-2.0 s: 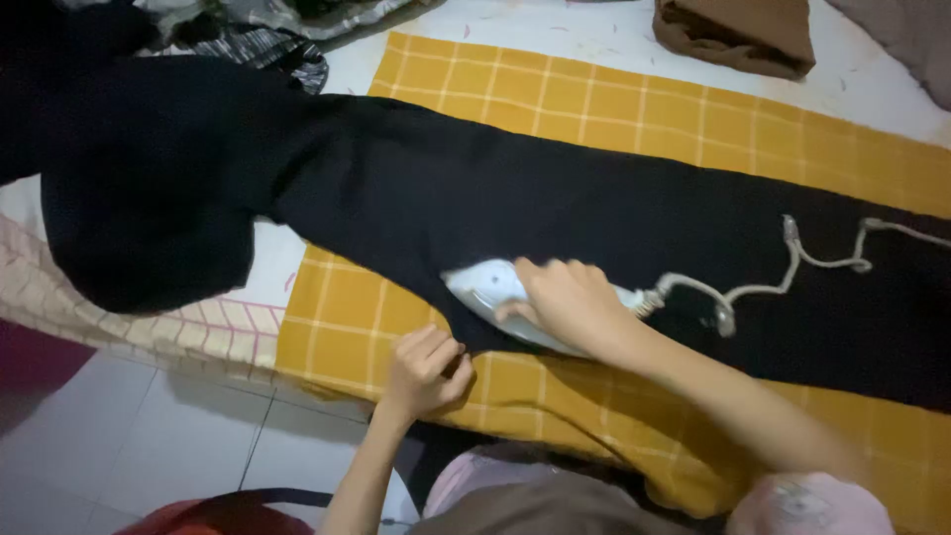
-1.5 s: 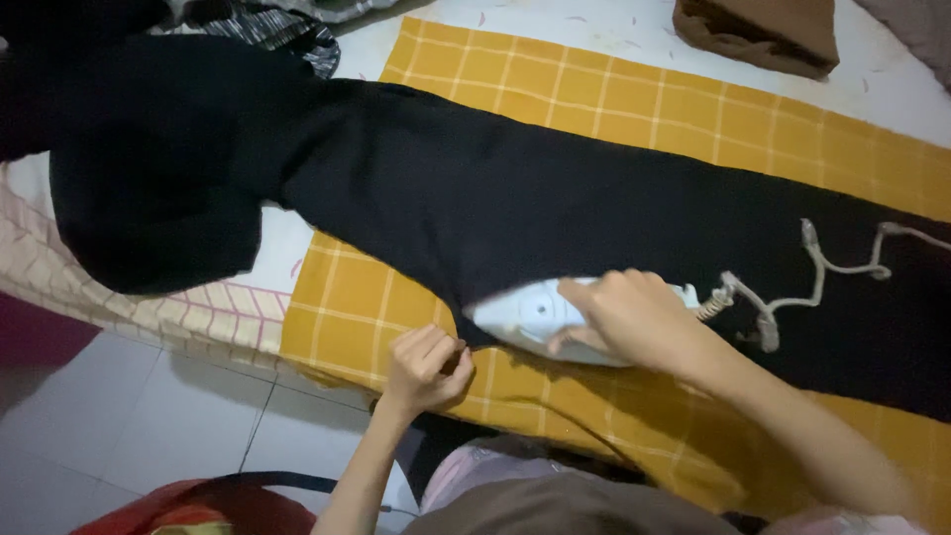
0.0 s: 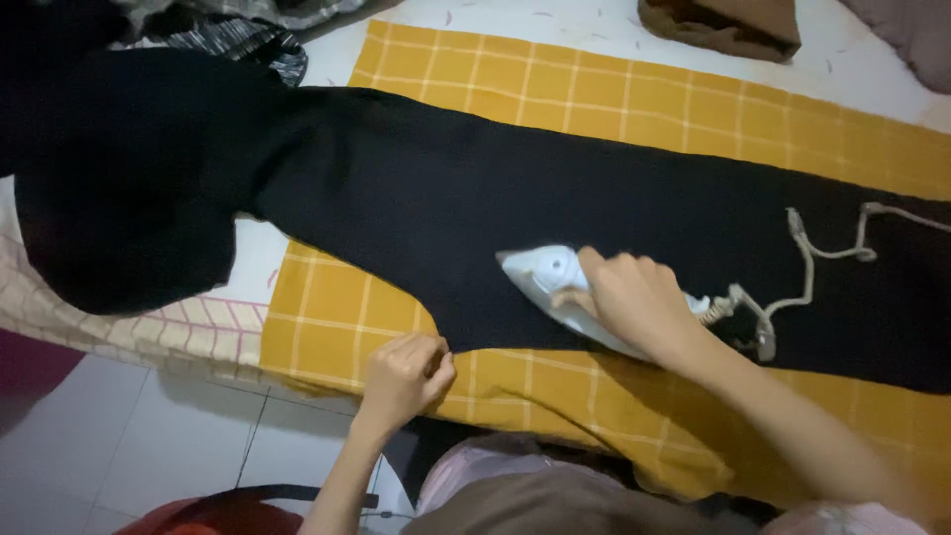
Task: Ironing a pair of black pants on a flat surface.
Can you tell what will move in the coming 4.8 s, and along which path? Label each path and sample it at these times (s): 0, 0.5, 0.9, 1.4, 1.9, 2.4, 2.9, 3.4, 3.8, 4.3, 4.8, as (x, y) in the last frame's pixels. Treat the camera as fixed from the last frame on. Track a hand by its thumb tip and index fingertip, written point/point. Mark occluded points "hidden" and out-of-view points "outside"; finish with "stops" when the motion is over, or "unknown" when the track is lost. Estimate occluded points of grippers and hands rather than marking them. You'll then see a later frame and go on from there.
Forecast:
white electric iron: (591, 300) (632, 317) (688, 277) (734, 312) (774, 297) (524, 209) (442, 235) (355, 206) (412, 232) (342, 204) (463, 260)
left hand: (449, 356)/(442, 353) (481, 303)/(454, 248) (482, 306)/(450, 250) (478, 310)/(443, 257) (446, 299)/(417, 254) (266, 168)/(251, 158) (225, 176)/(213, 171) (205, 178)/(194, 160) (211, 181)/(195, 165) (197, 182)/(191, 164) (208, 181)/(194, 164)
right hand: (550, 303)/(595, 272) (591, 325)/(634, 290) (656, 261)/(700, 252) (708, 296)/(761, 293) (753, 276)/(809, 270) (493, 219)/(527, 168) (400, 250)/(433, 212) (303, 210)/(331, 174) (368, 244)/(393, 205) (291, 214)/(315, 180) (419, 270)/(450, 230)

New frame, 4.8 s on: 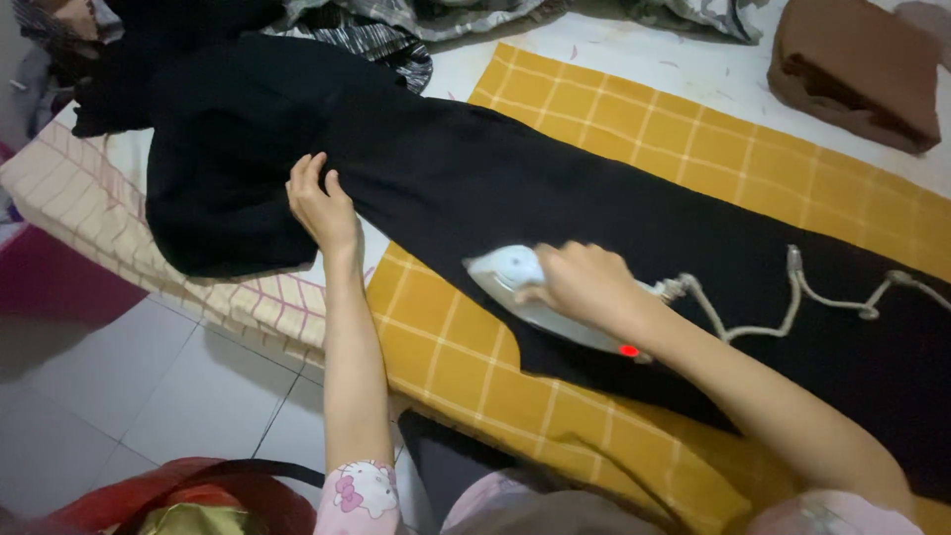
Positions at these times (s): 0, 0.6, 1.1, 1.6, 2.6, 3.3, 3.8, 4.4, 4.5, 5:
white electric iron: (559, 302) (508, 274) (553, 282) (481, 204) (557, 201) (535, 186) (556, 184) (674, 246) (705, 225) (637, 241)
black pants: (565, 226) (565, 226) (565, 226) (565, 226) (565, 226) (562, 264) (562, 257) (588, 260) (595, 248) (592, 275)
left hand: (331, 173)/(324, 156) (490, 341)/(485, 327) (509, 359)/(518, 344) (502, 362)/(513, 353) (411, 175)/(397, 131) (431, 183)/(421, 140) (430, 185)/(417, 137) (529, 264)/(529, 228) (589, 348)/(597, 289) (511, 202)/(506, 161)
right hand: (514, 303)/(549, 268) (463, 269)/(500, 237) (509, 280)/(550, 246) (435, 194)/(468, 165) (516, 191)/(549, 156) (493, 166)/(528, 144) (514, 166)/(549, 146) (644, 231)/(681, 203) (673, 209)/(710, 182) (597, 231)/(642, 197)

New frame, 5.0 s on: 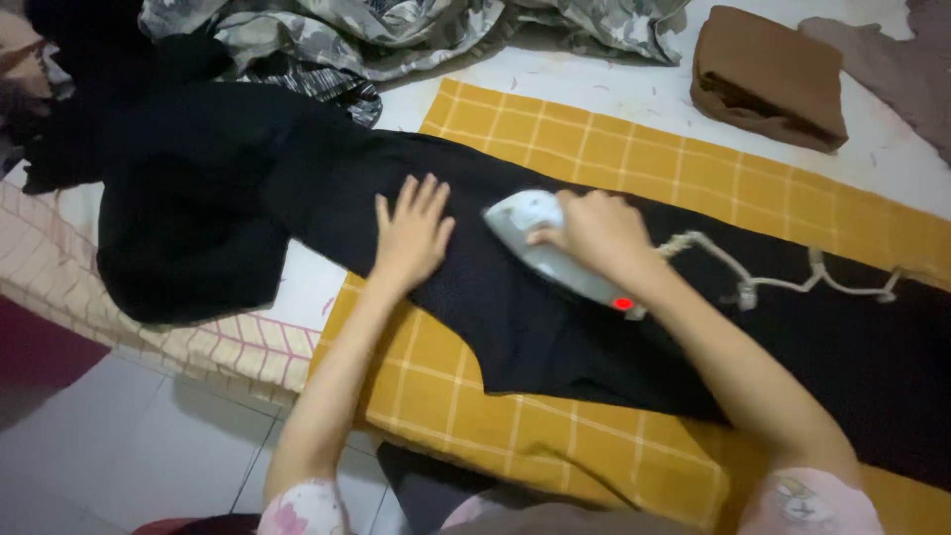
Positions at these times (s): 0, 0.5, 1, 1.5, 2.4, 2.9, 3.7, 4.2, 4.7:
white electric iron: (565, 250) (565, 246) (564, 220) (572, 220) (753, 298) (889, 370) outside outside outside
left hand: (450, 224)/(442, 185) (424, 204)/(410, 168) (422, 187)/(421, 156) (429, 190)/(420, 164) (437, 194)/(424, 160) (434, 195)/(421, 163) (442, 197)/(436, 164) (449, 219)/(446, 189) (812, 334)/(837, 301)
right hand: (527, 244)/(566, 209) (523, 231)/(559, 210) (526, 209)/(571, 191) (535, 193)/(561, 185) (727, 257)/(774, 261) (877, 318)/(933, 342) outside outside outside

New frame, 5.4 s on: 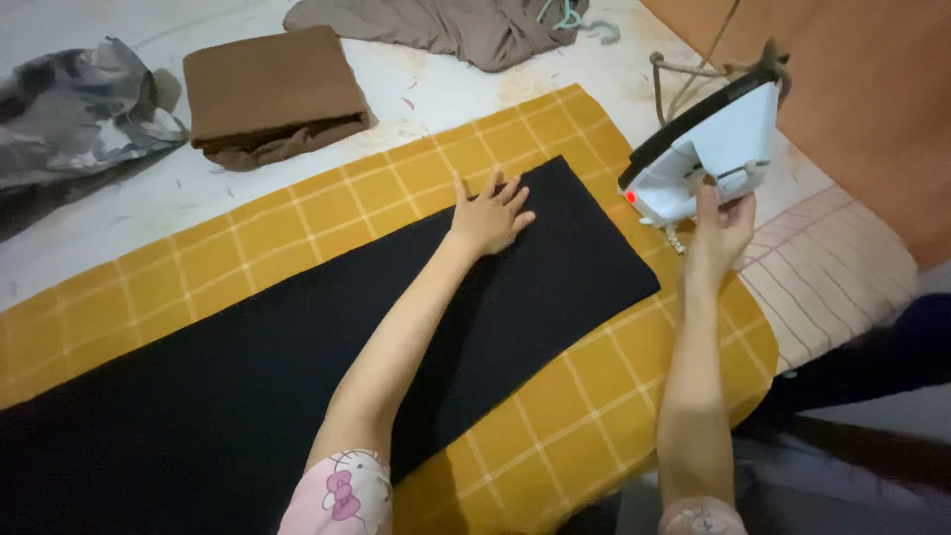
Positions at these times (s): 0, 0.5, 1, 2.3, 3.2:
white electric iron: (707, 149) (679, 187) stops
black pants: (238, 409) (238, 409) (173, 447) (221, 452) (213, 421)
left hand: (530, 217)/(525, 189) (325, 385)/(305, 317) outside outside outside
right hand: (706, 188)/(726, 173) (756, 233)/(781, 231) (622, 278)/(646, 258) (663, 175)/(654, 161) (621, 262)/(633, 245)

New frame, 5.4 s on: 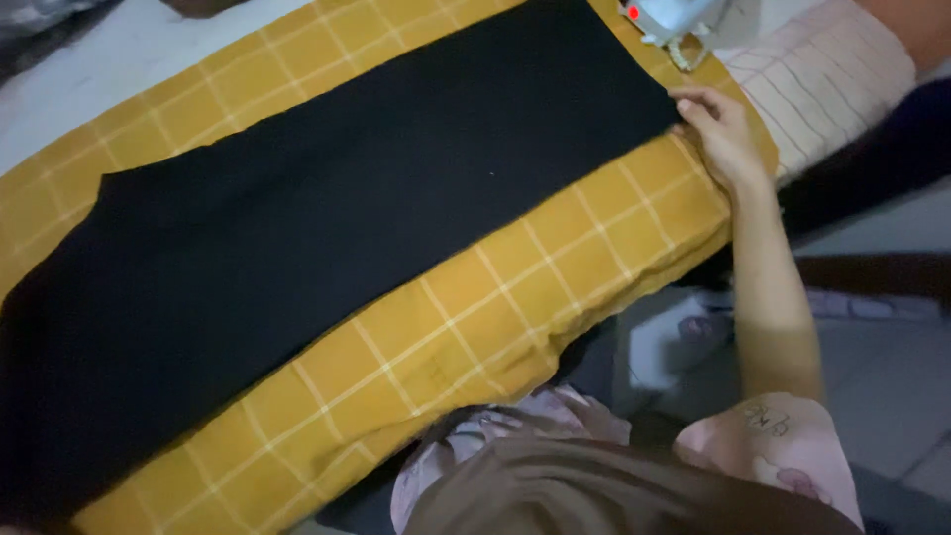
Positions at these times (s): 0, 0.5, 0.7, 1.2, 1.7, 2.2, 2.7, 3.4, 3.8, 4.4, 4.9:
right hand: (685, 102)/(676, 93) (919, 192)/(904, 178) (794, 221)/(819, 205) (674, 179)/(701, 167) (680, 192)/(698, 187) (678, 200)/(696, 193) (680, 203)/(697, 196) (531, 153)/(546, 115) (396, 164)/(396, 121) stops

